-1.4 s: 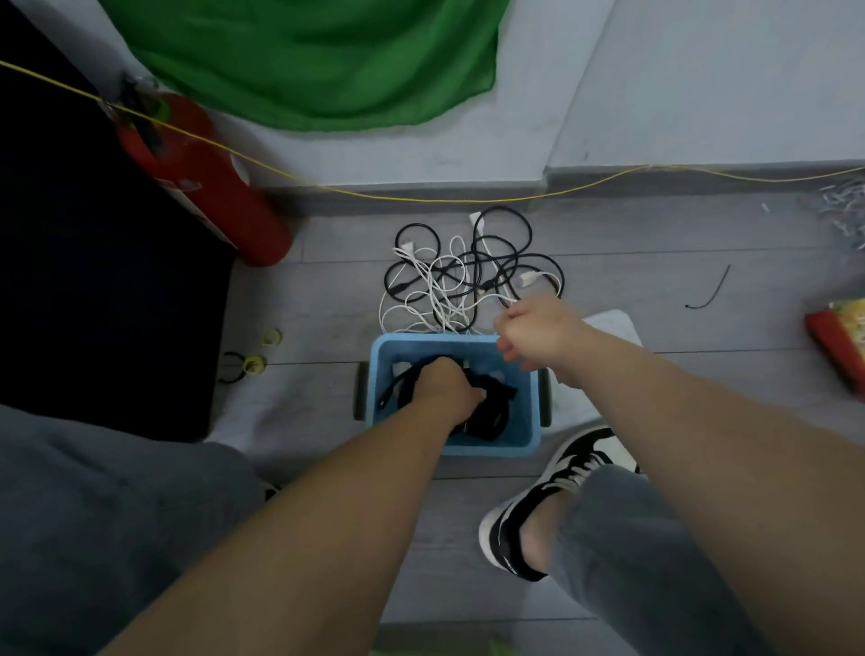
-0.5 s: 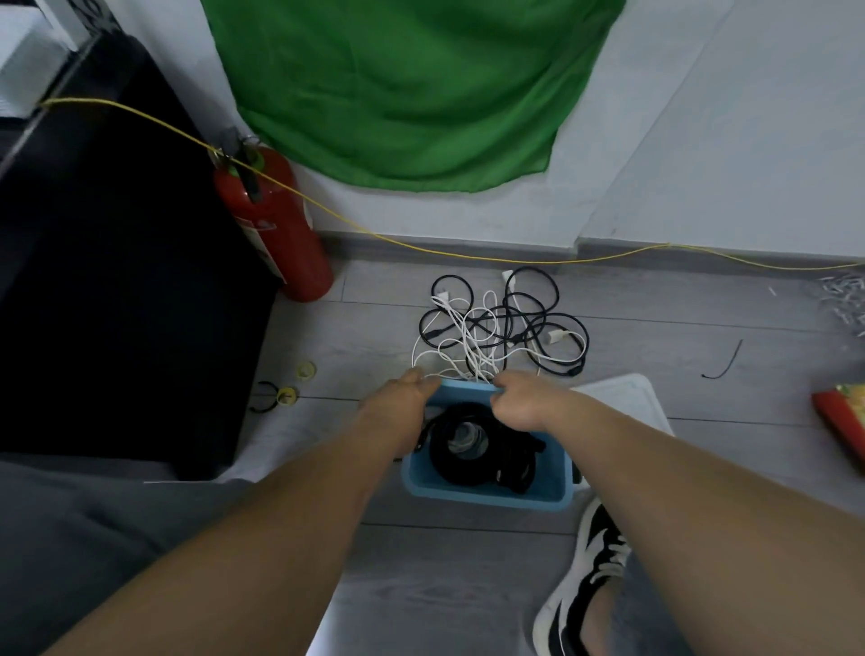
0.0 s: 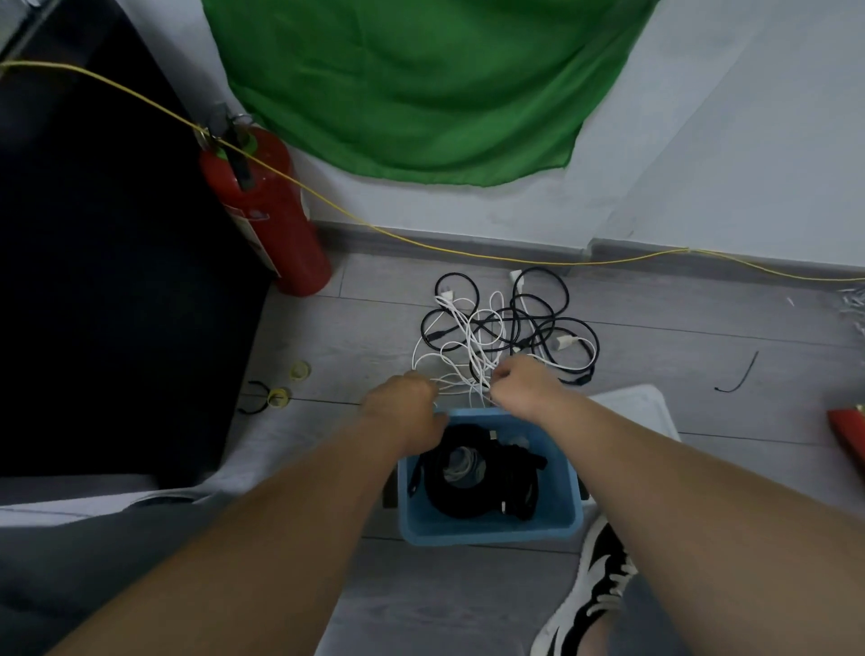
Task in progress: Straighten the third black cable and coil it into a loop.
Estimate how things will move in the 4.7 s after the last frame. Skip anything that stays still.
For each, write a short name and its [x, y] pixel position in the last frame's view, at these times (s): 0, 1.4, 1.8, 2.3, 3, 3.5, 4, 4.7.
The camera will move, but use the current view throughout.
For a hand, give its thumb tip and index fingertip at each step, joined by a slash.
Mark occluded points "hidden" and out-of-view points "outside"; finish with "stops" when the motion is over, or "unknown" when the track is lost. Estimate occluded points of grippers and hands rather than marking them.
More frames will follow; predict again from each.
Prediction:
black USB cable: [516, 325] [531, 283] [502, 305] [476, 201] [461, 182] [517, 172] [486, 190] [526, 167]
tangle of white cables: [470, 348] [504, 313] [511, 324] [498, 350] stops
left hand: [446, 410]/[434, 392] [499, 138]/[482, 113] [489, 152]/[464, 178] outside [459, 181]/[439, 203] outside outside [454, 225]/[445, 265]
right hand: [496, 393]/[484, 390] [664, 75]/[608, 36] [612, 140]/[594, 97] [530, 186]/[526, 106] outside [574, 19]/[550, 91] [491, 165]/[476, 245] [773, 28]/[653, 67]

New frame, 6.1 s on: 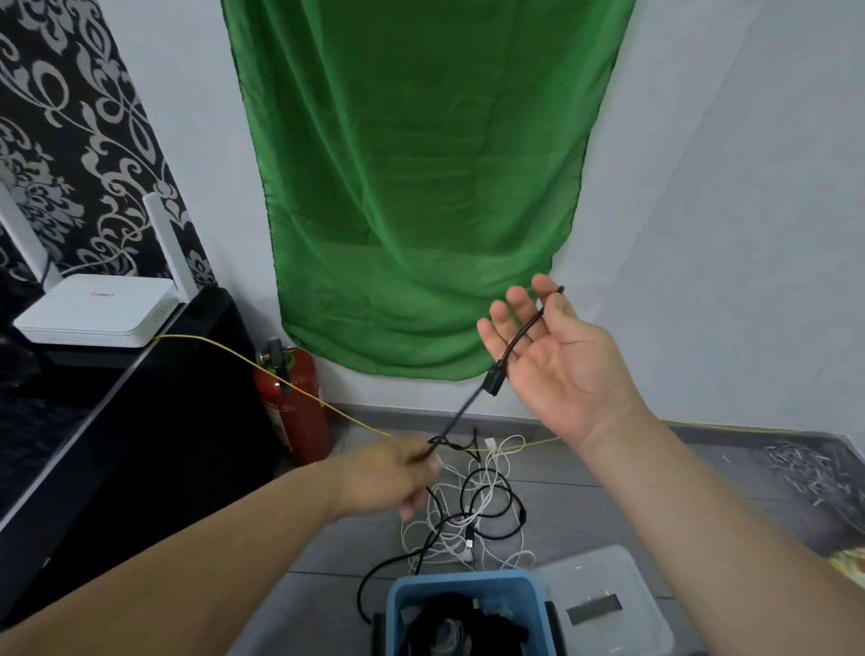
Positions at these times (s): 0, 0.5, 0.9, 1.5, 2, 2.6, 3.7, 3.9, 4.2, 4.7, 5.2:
black USB cable: [459, 419] [501, 407] [454, 367] [482, 365] [516, 395] [460, 382] [472, 379] [454, 391] [467, 351] [533, 380] [447, 404]
left hand: [438, 462]/[430, 479] [474, 408]/[463, 410] [437, 348]/[425, 350] [449, 395]/[444, 422] [483, 404]/[478, 404] [433, 352]/[422, 382] [447, 347]/[430, 347] [430, 341]/[373, 364] [404, 413]/[392, 427] [479, 437]/[472, 439] [426, 350]/[415, 353]
right hand: [537, 300]/[525, 285] [516, 339]/[494, 339] [476, 366]/[464, 392] [526, 311]/[523, 325] [517, 351]/[511, 371] [474, 324]/[476, 361] [476, 362]/[474, 404] [457, 354]/[462, 405] [513, 308]/[514, 328] [525, 321]/[514, 342] [441, 365]/[452, 404]

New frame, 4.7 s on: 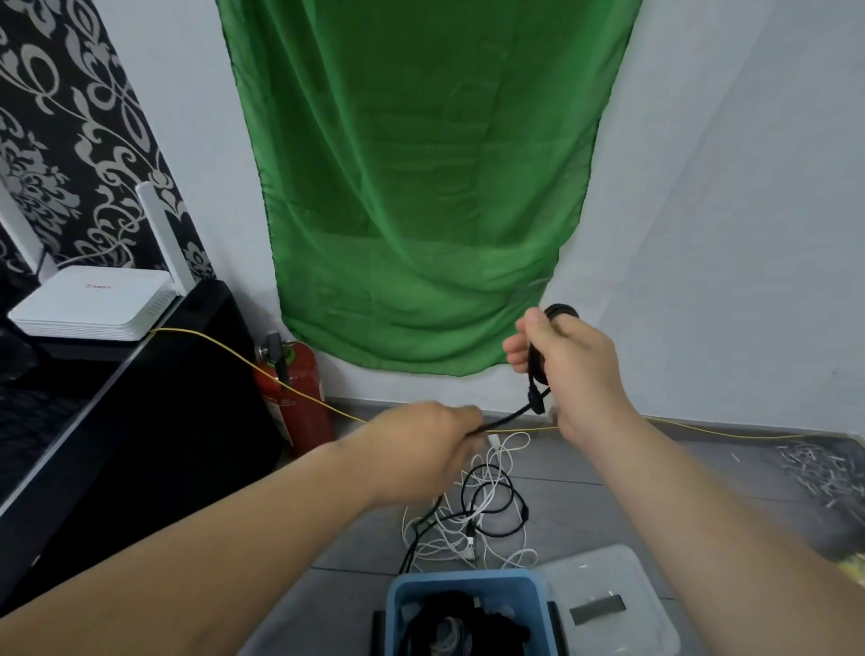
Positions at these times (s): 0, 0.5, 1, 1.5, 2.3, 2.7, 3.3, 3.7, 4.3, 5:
black USB cable: [537, 379] [446, 404] [494, 349] [559, 363] [476, 356] [560, 358] [451, 387] [498, 334] [514, 362] [456, 383]
left hand: [480, 438]/[472, 439] [425, 347]/[414, 350] [444, 397]/[418, 408] [478, 478]/[460, 479] [442, 389]/[432, 422] [458, 446]/[436, 458] [432, 328]/[396, 341] [421, 471]/[411, 484] [486, 369]/[482, 371] [437, 336]/[388, 343]
right hand: [530, 317]/[517, 338] [440, 362]/[450, 404] [539, 298]/[538, 316] [562, 300]/[546, 328] [503, 294]/[497, 329] [576, 285]/[555, 318] [455, 325]/[450, 388] [534, 277]/[510, 304] [502, 311]/[491, 343] [450, 328]/[443, 386]

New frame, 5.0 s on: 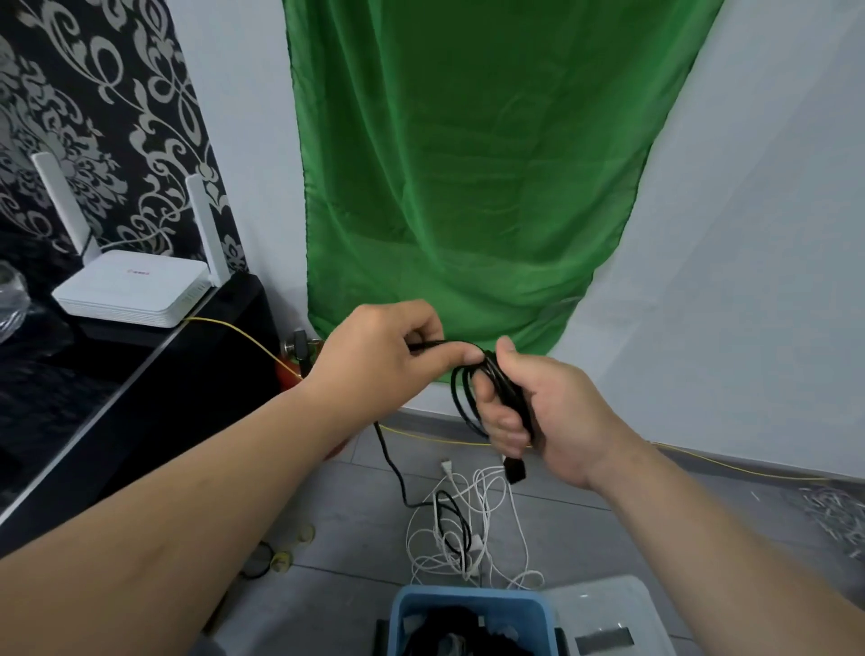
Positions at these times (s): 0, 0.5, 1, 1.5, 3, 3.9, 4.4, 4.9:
black USB cable: [492, 398] [559, 345] [619, 387] [512, 406] [518, 383] [535, 359] [573, 366] [485, 422]
left hand: [477, 349]/[426, 352] [419, 488]/[416, 502] [509, 419]/[501, 424] [473, 336]/[440, 335] [492, 397]/[479, 389] [450, 445]/[459, 451] [496, 429]/[494, 427] [462, 364]/[457, 353]
right hand: [489, 342]/[479, 399] [614, 296]/[615, 324] [652, 337]/[629, 346] [494, 363]/[488, 402] [496, 366]/[513, 402] [572, 305]/[559, 325] [541, 334]/[548, 372] [469, 364]/[474, 421]

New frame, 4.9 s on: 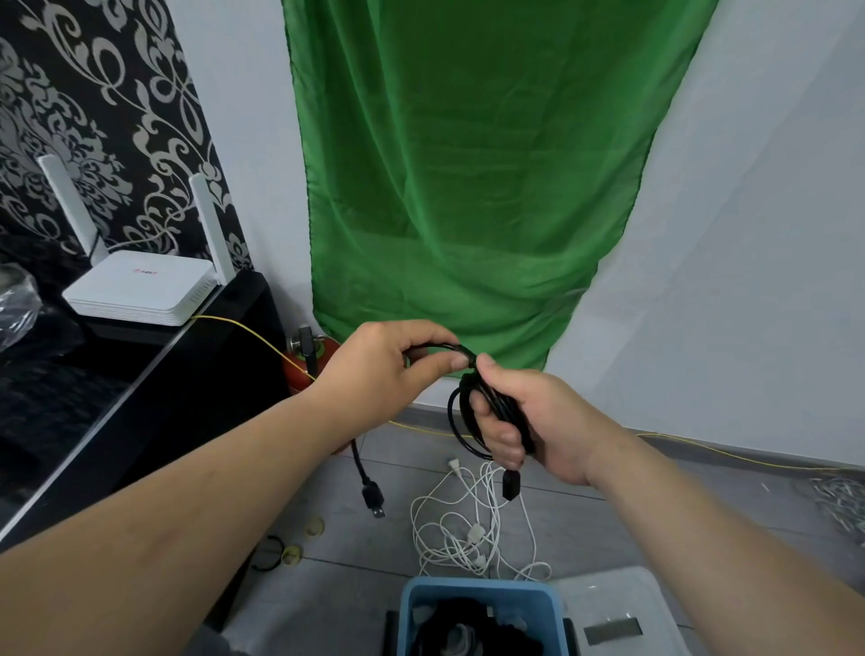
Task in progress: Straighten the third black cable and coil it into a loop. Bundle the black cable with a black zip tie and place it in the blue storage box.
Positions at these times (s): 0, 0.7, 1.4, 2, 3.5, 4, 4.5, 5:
black USB cable: [489, 414] [527, 366] [484, 413] [443, 449] [373, 486] [369, 497] [381, 487] [381, 434]
black zip tie: [273, 552] [273, 552] [273, 552] [273, 552] [273, 552] [287, 536] hidden hidden
left hand: [466, 357]/[461, 346] [496, 455]/[483, 468] [480, 429]/[470, 386] [459, 411]/[456, 391] [319, 544]/[315, 536] [316, 577]/[306, 547] [341, 568]/[339, 545] [317, 438]/[315, 413]
right hand: [473, 356]/[479, 414] [558, 310]/[543, 330] [479, 356]/[454, 407] [444, 359]/[410, 409] [376, 458]/[386, 479] [374, 472]/[380, 494] [389, 462]/[391, 482] [379, 399]/[394, 433]

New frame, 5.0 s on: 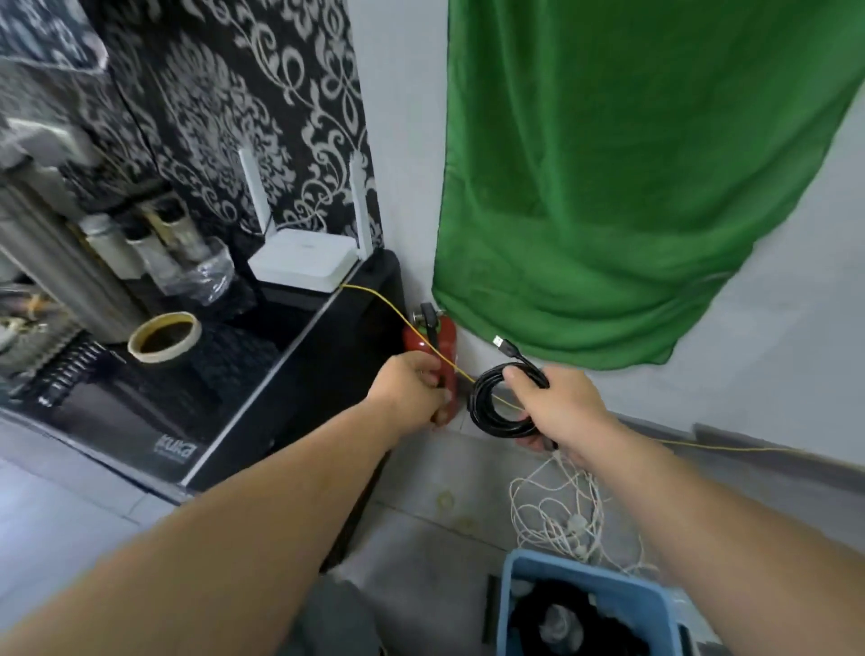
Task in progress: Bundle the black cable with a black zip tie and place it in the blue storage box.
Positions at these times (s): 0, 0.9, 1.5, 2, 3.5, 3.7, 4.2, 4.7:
black USB cable: [507, 399] [519, 378] [527, 368] [529, 373] [534, 376] [536, 379] [531, 384] [520, 404]
black zip tie: hidden [533, 331] [536, 328] [553, 321] [547, 312] [533, 327] [529, 323] [532, 331]
left hand: [444, 397]/[441, 376] [514, 337]/[514, 327] [526, 336]/[526, 332] [533, 335]/[538, 326] [527, 359]/[515, 340] [539, 373]/[522, 340] [530, 328]/[535, 335] [532, 331]/[541, 333]
right hand: [507, 366]/[519, 400] [507, 338]/[520, 358] [534, 338]/[539, 368] [529, 323]/[527, 354] [535, 329]/[516, 337] [540, 333]/[529, 317] [526, 349]/[529, 329] [522, 361]/[541, 360]

